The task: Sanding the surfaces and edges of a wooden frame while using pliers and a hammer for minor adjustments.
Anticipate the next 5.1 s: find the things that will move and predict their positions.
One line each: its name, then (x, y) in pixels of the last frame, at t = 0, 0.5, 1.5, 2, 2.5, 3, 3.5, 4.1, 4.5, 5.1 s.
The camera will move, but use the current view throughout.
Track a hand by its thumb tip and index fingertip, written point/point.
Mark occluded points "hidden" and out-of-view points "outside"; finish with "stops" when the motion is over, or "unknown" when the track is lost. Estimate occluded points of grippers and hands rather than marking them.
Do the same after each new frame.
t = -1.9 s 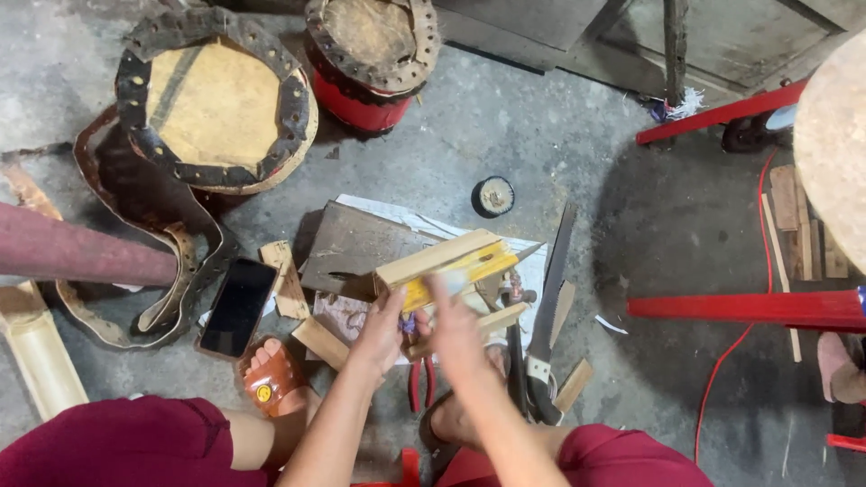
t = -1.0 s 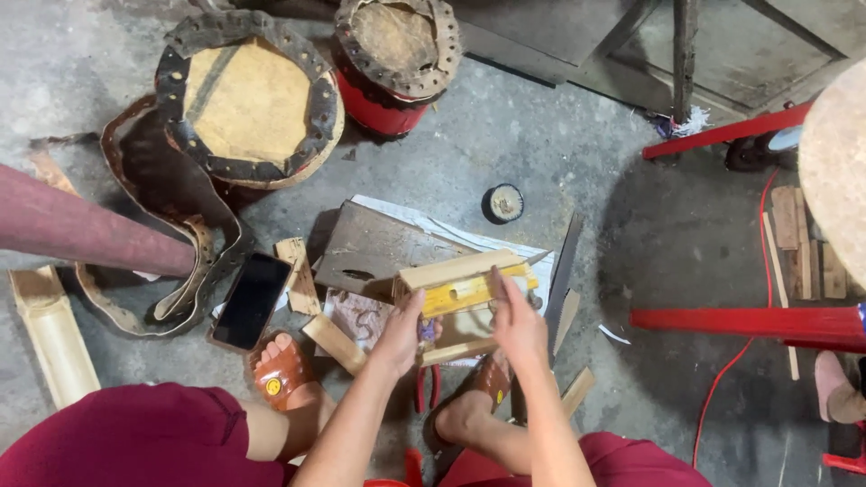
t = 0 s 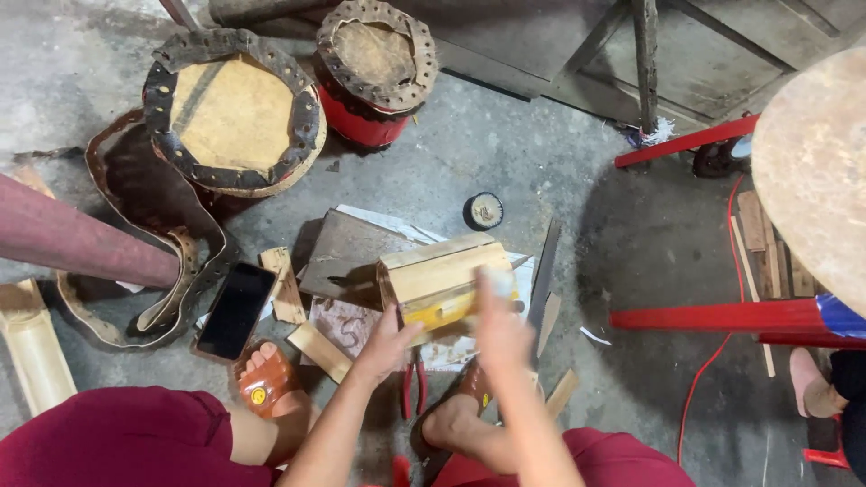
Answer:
wooden slatted frame: (447, 281) (451, 285) (453, 276) (470, 279) (464, 287) (453, 288) (451, 288) (451, 289) (451, 281) (451, 281)
reddish-brown sandpaper piece: (497, 281) (456, 306) (518, 286) (514, 288) (417, 312) (433, 310) (489, 289) (465, 306) (507, 297) (461, 325)
left hand: (424, 327)/(417, 302) (422, 330)/(422, 302) (458, 325)/(457, 285) (457, 324)/(449, 294) (393, 310)/(404, 311) (399, 304)/(394, 298) (402, 303)/(406, 297) (398, 304)/(400, 298) (391, 303)/(366, 282) (450, 316)/(460, 310)
right hand: (488, 314)/(474, 270) (448, 334)/(437, 297) (515, 308)/(524, 276) (513, 310)/(518, 280) (416, 341)/(396, 313) (434, 340)/(405, 311) (482, 324)/(465, 284) (458, 331)/(441, 297) (513, 310)/(515, 279) (489, 327)/(487, 296)

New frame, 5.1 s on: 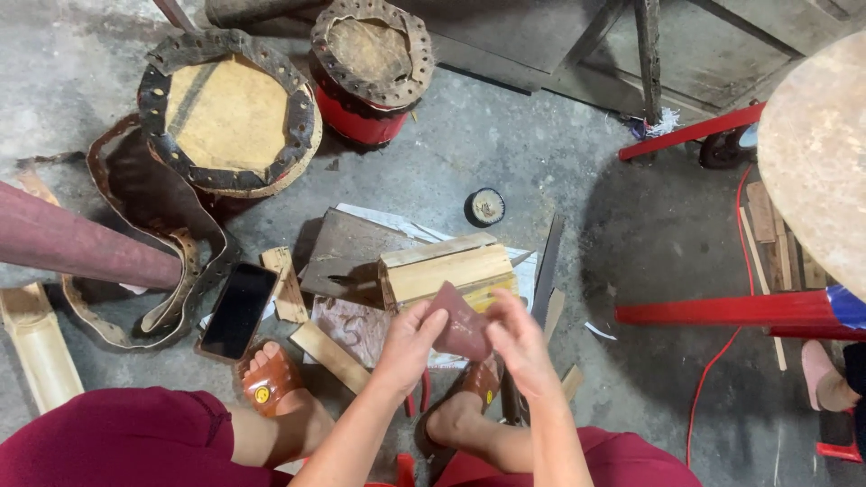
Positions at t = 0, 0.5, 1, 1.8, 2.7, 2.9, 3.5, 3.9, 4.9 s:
wooden slatted frame: (447, 275) (447, 275) (447, 275) (447, 275) (444, 279) (439, 279) (446, 283) (438, 287) (445, 292)
reddish-brown sandpaper piece: (457, 322) (472, 312) (463, 318) (449, 316) (443, 305) (507, 279) (436, 298) (499, 265) (473, 289)
left hand: (446, 313)/(457, 307) (468, 330)/(466, 323) (452, 318)/(443, 315) (459, 326)/(459, 325) (395, 288)/(402, 296) (394, 288)/(398, 297) (408, 291)/(419, 293) (422, 304)/(416, 276) (402, 300)/(414, 300)
right hand: (486, 324)/(484, 293) (480, 325)/(474, 307) (466, 340)/(457, 306) (458, 343)/(454, 301) (433, 334)/(426, 303) (501, 300)/(495, 268) (441, 326)/(422, 291) (494, 279)/(494, 260) (491, 299)/(488, 267)

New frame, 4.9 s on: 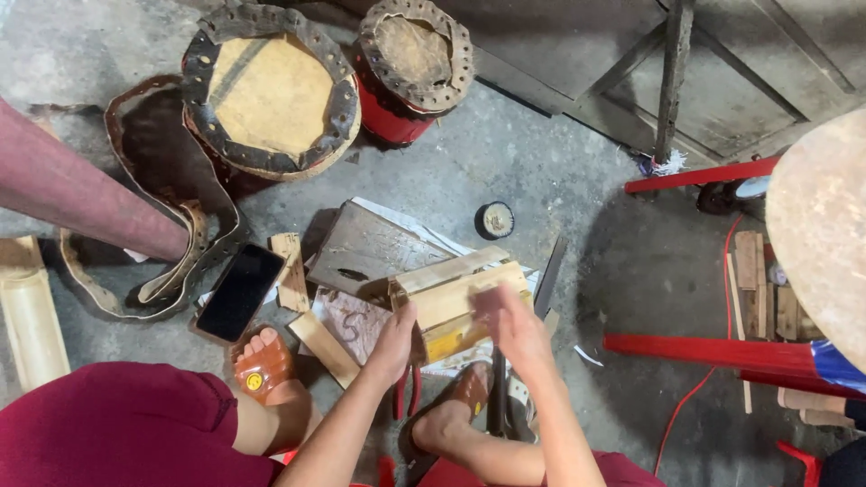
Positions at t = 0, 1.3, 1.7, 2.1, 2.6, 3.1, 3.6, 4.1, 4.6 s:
reddish-brown sandpaper piece: (484, 300) (427, 303) (424, 304) (543, 284) (509, 275) (450, 308) (527, 272) (585, 275) (540, 271)
left hand: (411, 303)/(420, 303) (415, 296)/(432, 304) (417, 302)/(433, 313) (433, 292)/(432, 289) (447, 334)/(448, 313) (436, 338)/(444, 330) (451, 337)/(451, 311) (450, 337)/(451, 314) (402, 294)/(408, 311)
right hand: (502, 313)/(501, 281) (434, 319)/(418, 299) (441, 310)/(427, 286) (548, 291)/(550, 274) (515, 297)/(506, 273) (448, 317)/(445, 303) (539, 290)/(531, 264) (585, 285)/(590, 264) (539, 277)/(542, 258)

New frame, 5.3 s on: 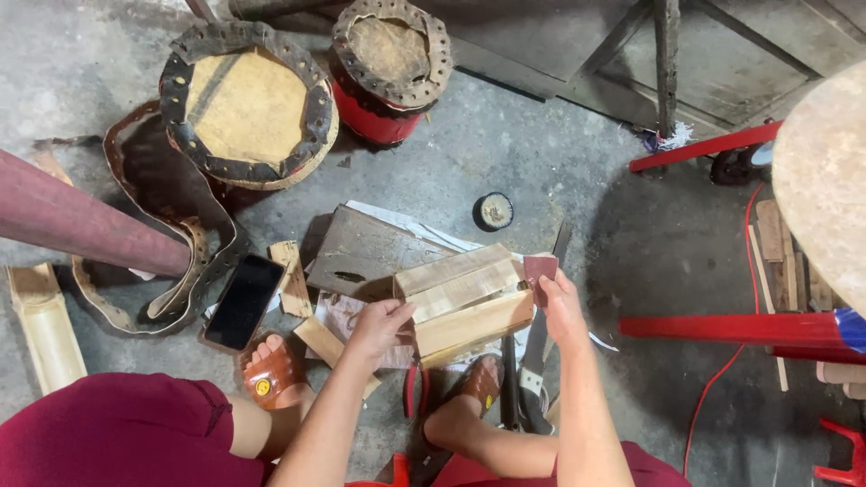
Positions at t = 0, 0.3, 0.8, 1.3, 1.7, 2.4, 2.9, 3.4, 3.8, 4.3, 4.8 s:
wooden slatted frame: (464, 302) (466, 310) (469, 319) (468, 319) (465, 304) (468, 289) (465, 293) (469, 290) (476, 289) (452, 277) (464, 279)
reddish-brown sandpaper piece: (540, 272) (550, 276) (491, 314) (580, 295) (544, 295) (540, 293) (512, 284) (465, 311) (472, 311) (537, 272) (520, 285)
left hand: (416, 303)/(416, 312) (423, 329)/(421, 325) (432, 351)/(430, 333) (430, 349)/(429, 328) (428, 324)/(399, 282) (426, 256)/(399, 247) (410, 288)/(430, 295) (406, 285)/(421, 292) (414, 285)/(428, 284) (433, 330)/(416, 315) (439, 333)/(429, 315)
right hand: (540, 279)/(541, 261) (551, 285)/(551, 270) (485, 303)/(488, 338) (576, 313)/(585, 282) (545, 303)/(539, 288) (544, 299)/(546, 288) (524, 275)/(497, 294) (462, 324)/(463, 319) (475, 304)/(463, 314) (537, 302)/(547, 280) (528, 320)/(518, 302)

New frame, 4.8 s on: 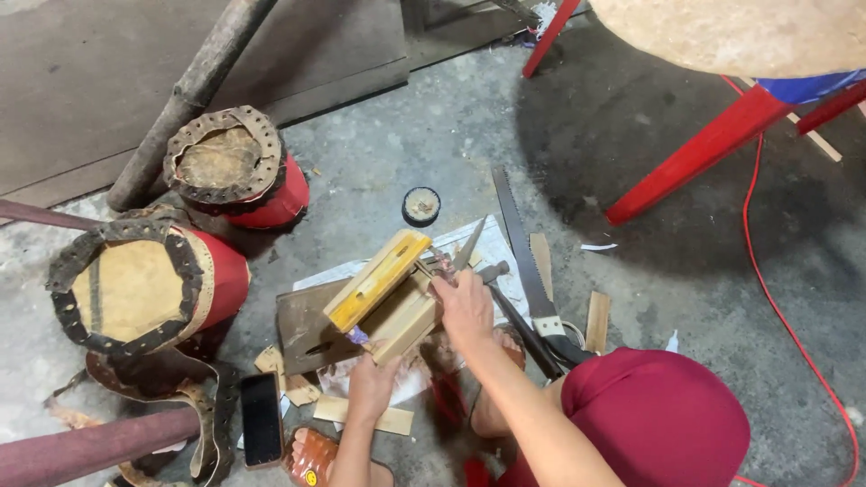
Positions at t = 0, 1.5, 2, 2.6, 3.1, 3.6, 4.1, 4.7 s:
wooden slatted frame: (387, 298) (379, 319) (364, 327) (372, 313) (378, 314) (375, 323) (363, 322) (360, 317)
reddish-brown sandpaper piece: (430, 273) (466, 254) (394, 287) (352, 331) (380, 310) (417, 278) (431, 264) (331, 344)
left hand: (399, 355)/(390, 342) (329, 334)/(336, 341) (339, 348)/(325, 337) (339, 328)/(336, 317) (353, 339)/(349, 328) (349, 343)/(342, 332) (325, 341)/(329, 329) (305, 346)/(327, 334)
right hand: (457, 298)/(438, 287) (463, 269)/(461, 240) (400, 293)/(397, 280) (362, 351)/(355, 317) (393, 320)/(373, 295) (423, 296)/(403, 271) (441, 279)/(436, 243) (346, 359)/(329, 350)

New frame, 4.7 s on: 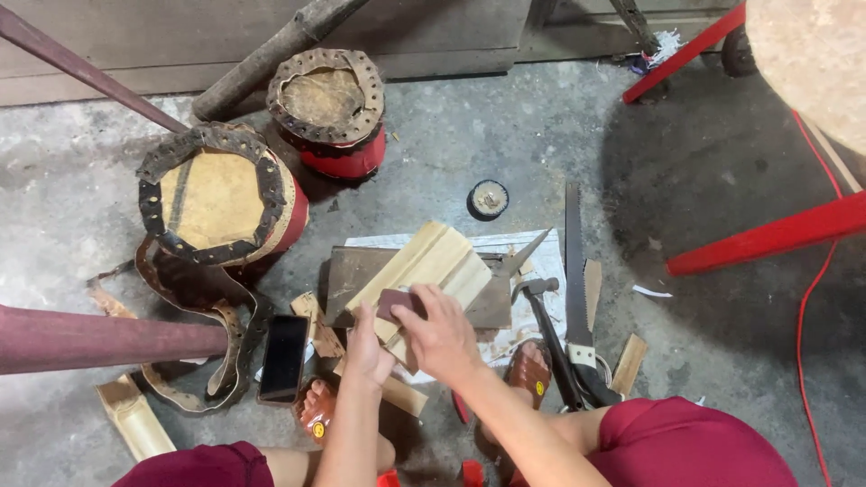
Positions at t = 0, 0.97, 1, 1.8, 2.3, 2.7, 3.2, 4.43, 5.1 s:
wooden slatted frame: (422, 287) (423, 290) (424, 291) (408, 284) (403, 280) (399, 278) (394, 279) (420, 285) (418, 290)
reddish-brown sandpaper piece: (396, 304) (442, 261) (423, 279) (441, 247) (441, 269) (432, 276) (502, 241) (395, 308) (499, 261)
left hand: (365, 298)/(384, 293) (368, 305)/(377, 307) (367, 304)/(376, 307) (356, 304)/(358, 310) (368, 307)/(374, 315) (357, 304)/(366, 309) (343, 287)/(363, 294) (368, 303)/(368, 303) (364, 288)/(360, 296)
right hand: (407, 323)/(393, 309) (441, 290)/(423, 266) (426, 298)/(406, 275) (463, 274)/(436, 252) (456, 278)/(432, 256) (441, 294)/(422, 271) (499, 270)/(497, 238) (415, 324)/(390, 294) (494, 286)/(486, 253)

